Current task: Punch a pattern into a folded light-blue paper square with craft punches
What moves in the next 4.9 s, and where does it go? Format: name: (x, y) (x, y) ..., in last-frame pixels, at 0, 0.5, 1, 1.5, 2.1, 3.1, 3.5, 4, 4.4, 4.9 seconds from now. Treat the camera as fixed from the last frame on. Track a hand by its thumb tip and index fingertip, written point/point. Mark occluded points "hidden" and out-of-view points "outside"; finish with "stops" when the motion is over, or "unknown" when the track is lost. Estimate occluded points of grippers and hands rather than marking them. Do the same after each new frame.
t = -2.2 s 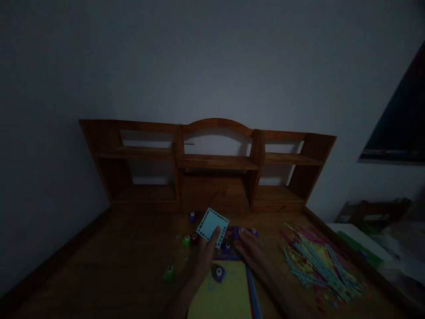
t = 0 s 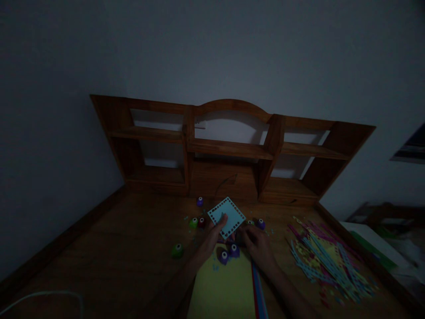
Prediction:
light-blue paper square: (226, 217) (225, 217) (205, 207) (207, 208) (208, 208) (218, 212) (221, 214) (226, 219) stops
purple craft punch: (232, 234) (232, 234) (232, 234) (232, 234) (232, 234) (252, 219) (253, 222) (247, 224) stops
left hand: (225, 216)/(228, 221) (224, 215)/(228, 222) (205, 206)/(210, 213) (205, 206)/(212, 214) (211, 208)/(213, 212) (222, 213)/(226, 217) (230, 219)/(233, 226) (234, 224)/(236, 227) stops
right hand: (243, 231)/(241, 235) (246, 228)/(243, 230) (273, 217)/(267, 219) (276, 217)/(273, 215) (234, 238)/(232, 225) (258, 221)/(258, 217) (260, 218)/(252, 230) (251, 221)/(246, 231) (250, 222)/(245, 229) (250, 223)/(246, 227)

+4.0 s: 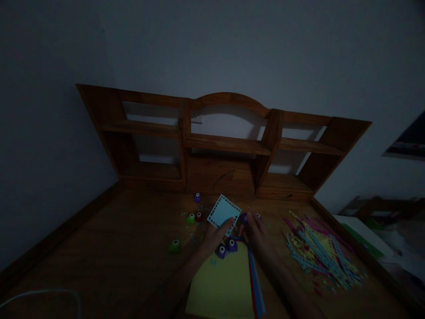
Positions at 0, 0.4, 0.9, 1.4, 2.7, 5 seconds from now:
purple craft punch: (244, 219) (243, 218) (243, 218) hidden (240, 222) (242, 227)

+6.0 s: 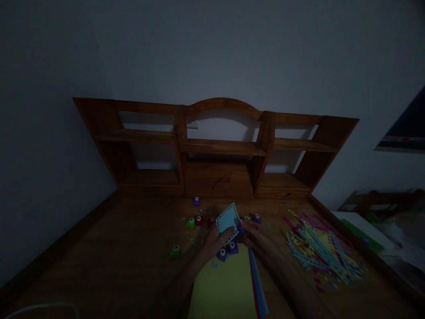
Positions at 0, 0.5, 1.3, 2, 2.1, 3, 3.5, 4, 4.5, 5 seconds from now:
light-blue paper square: (228, 222) (228, 222) (225, 217) (224, 214) (223, 214) (228, 208) (232, 213) (235, 215) (239, 222) (239, 223)
purple craft punch: (240, 229) (241, 229) (239, 226) (239, 226) (239, 226) (254, 226) (250, 227) (253, 227) (251, 229) (251, 231)
left hand: (233, 228)/(235, 222) (234, 227)/(237, 225) (232, 223)/(232, 219) (227, 219)/(227, 215) (227, 219)/(228, 215) (225, 214)/(225, 217) (228, 216)/(229, 214) (229, 217)/(231, 224) (236, 224)/(237, 221) (236, 225)/(235, 224)
right hand: (242, 224)/(240, 228) (241, 223)/(241, 230) (241, 222)/(240, 227) (242, 223)/(238, 225) (242, 223)/(238, 225) (244, 221)/(243, 217) (240, 224)/(243, 210) (244, 221)/(252, 212) (241, 224)/(239, 224) (241, 225)/(238, 230)

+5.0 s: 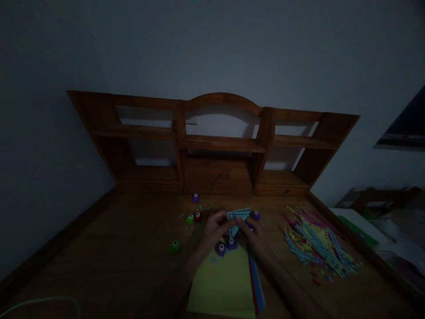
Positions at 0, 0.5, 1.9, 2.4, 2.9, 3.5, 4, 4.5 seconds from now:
light-blue paper square: (238, 219) (236, 220) (224, 225) (228, 209) (215, 210) (216, 203) (216, 204) (202, 195)
purple craft punch: (250, 227) (249, 227) (248, 232) (250, 227) (244, 232) (249, 226) (239, 238) (239, 239)
left hand: (235, 221)/(234, 220) (235, 221)/(229, 205) (223, 211)/(223, 213) (229, 214)/(230, 212) (217, 209)/(217, 207) (219, 209)/(219, 207) (220, 211)/(221, 209) (205, 200)/(207, 199)
right hand: (240, 221)/(237, 226) (239, 221)/(237, 228) (235, 234)/(235, 240) (239, 219)/(239, 229) (238, 228)/(240, 227) (238, 222)/(238, 224) (238, 223)/(235, 224) (241, 216)/(238, 216)

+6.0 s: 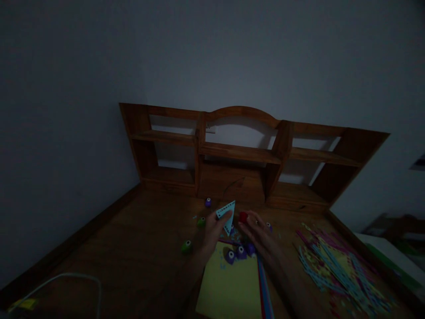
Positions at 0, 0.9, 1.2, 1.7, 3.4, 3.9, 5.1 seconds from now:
light-blue paper square: (226, 214) (232, 217) (231, 218) (233, 217) (236, 226) (238, 224) (237, 221)
red craft punch: (244, 217) (246, 219) (248, 219) (243, 220) (243, 226) (244, 224) hidden
left hand: (231, 212)/(230, 211) (237, 216)/(236, 216) (236, 217)/(238, 222) (238, 219)/(236, 228) (239, 221)/(234, 235) (233, 214)/(239, 216) (248, 224)/(247, 225)
right hand: (251, 220)/(249, 212) (250, 219)/(247, 213) (249, 221)/(249, 215) (248, 220)/(245, 215) (243, 228)/(241, 224) (245, 226)/(243, 223) unknown

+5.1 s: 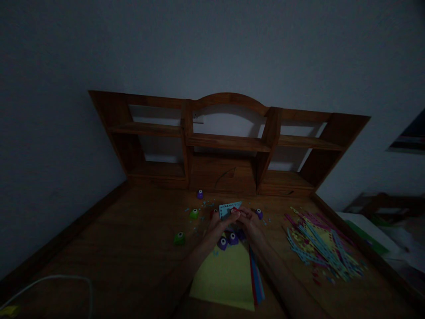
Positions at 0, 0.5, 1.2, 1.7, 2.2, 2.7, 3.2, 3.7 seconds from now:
red craft punch: hidden (233, 211) (233, 211) (239, 206) (238, 207) (234, 211) (233, 215) (231, 217)
left hand: (238, 212)/(238, 212) (224, 203)/(229, 210) (221, 203)/(227, 208) (225, 205)/(226, 209) (229, 207)/(230, 211) (229, 209)/(231, 212) (229, 209)/(231, 214) (224, 208)/(225, 219)

